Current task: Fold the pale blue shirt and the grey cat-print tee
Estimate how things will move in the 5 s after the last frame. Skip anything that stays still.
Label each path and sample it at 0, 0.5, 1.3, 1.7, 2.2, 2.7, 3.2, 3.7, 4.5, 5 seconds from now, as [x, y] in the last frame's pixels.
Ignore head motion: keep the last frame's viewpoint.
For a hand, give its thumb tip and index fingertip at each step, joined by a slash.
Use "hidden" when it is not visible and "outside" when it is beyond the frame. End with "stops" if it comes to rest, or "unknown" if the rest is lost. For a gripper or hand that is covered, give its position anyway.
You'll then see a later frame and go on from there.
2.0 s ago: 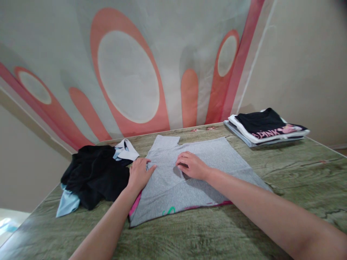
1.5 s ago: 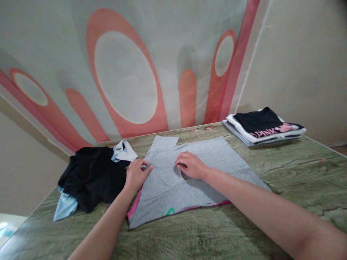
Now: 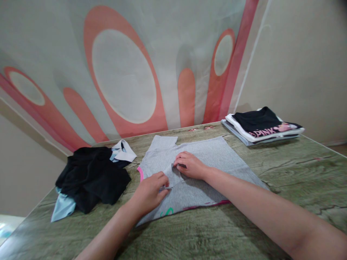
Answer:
left hand: [167, 190]/[168, 190] [168, 182]/[168, 185] [167, 192]/[170, 193] [170, 180]/[175, 169] [179, 193]/[180, 172] [171, 195]/[167, 172] [155, 202]/[152, 180] [148, 204]/[148, 181] [143, 197]/[139, 199] [141, 197]/[140, 197]

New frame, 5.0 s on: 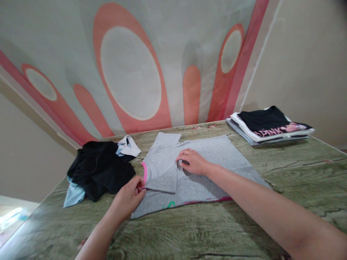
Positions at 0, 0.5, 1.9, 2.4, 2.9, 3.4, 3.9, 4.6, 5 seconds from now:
left hand: [145, 190]/[144, 189] [143, 190]/[147, 192] [144, 199]/[154, 196] [147, 190]/[149, 185] [149, 183]/[148, 183] [147, 186]/[149, 186] [148, 188]/[155, 194] [150, 190]/[155, 190] [148, 195]/[146, 188]

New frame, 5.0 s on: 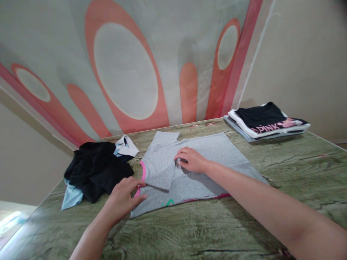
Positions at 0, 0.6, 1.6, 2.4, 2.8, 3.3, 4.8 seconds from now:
left hand: [147, 195]/[144, 188] [142, 189]/[139, 189] [146, 186]/[141, 192] [144, 184]/[144, 184] [142, 184]/[144, 184] [158, 200]/[164, 191] [135, 203]/[144, 187]
right hand: [179, 162]/[175, 160] [180, 163]/[175, 160] [165, 190]/[166, 187] [166, 178]/[163, 178] [166, 190]/[163, 185] [166, 178]/[164, 178] [163, 189]/[169, 188]

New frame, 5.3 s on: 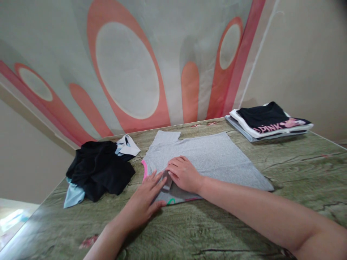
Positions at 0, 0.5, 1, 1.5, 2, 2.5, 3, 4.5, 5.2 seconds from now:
right hand: [170, 174]/[167, 173] [173, 172]/[169, 166] [199, 146]/[196, 140] [215, 149]/[210, 143] [188, 156]/[185, 159] [181, 165]/[178, 170] [180, 168]/[174, 169] [182, 164]/[176, 167] [180, 165]/[174, 158]

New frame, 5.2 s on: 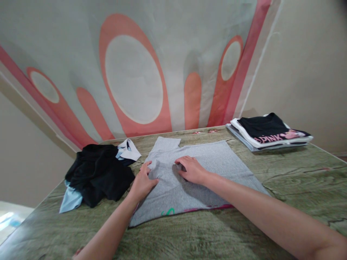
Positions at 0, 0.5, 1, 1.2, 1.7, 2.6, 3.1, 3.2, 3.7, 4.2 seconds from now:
left hand: [157, 179]/[154, 163] [159, 179]/[162, 175] [153, 183]/[157, 182] [146, 185]/[151, 183] [144, 183]/[146, 183] [150, 171]/[150, 172] [150, 171]/[150, 169] stops
right hand: [180, 171]/[175, 164] [176, 170]/[173, 168] [177, 167]/[173, 167] [176, 167]/[174, 166] [178, 164]/[175, 164] [180, 171]/[176, 165] [179, 168]/[176, 163] [179, 168]/[176, 165] [177, 174]/[174, 176] [175, 177]/[172, 176]

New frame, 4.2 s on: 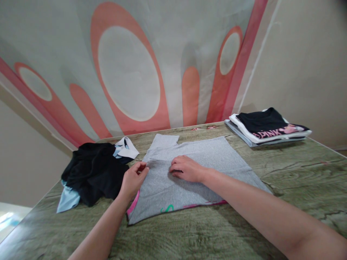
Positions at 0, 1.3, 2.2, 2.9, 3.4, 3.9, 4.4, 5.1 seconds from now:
left hand: [149, 169]/[149, 167] [150, 168]/[150, 167] [157, 178]/[158, 178] [163, 188]/[163, 192] [170, 185]/[174, 171] [173, 189]/[177, 172] [175, 193]/[175, 171] [183, 197]/[184, 175]
right hand: [173, 175]/[171, 174] [175, 173]/[169, 174] [179, 166]/[173, 168] [178, 163]/[175, 163] [176, 164]/[172, 167] [178, 166]/[172, 166] [178, 165]/[172, 165] [198, 202]/[186, 188]

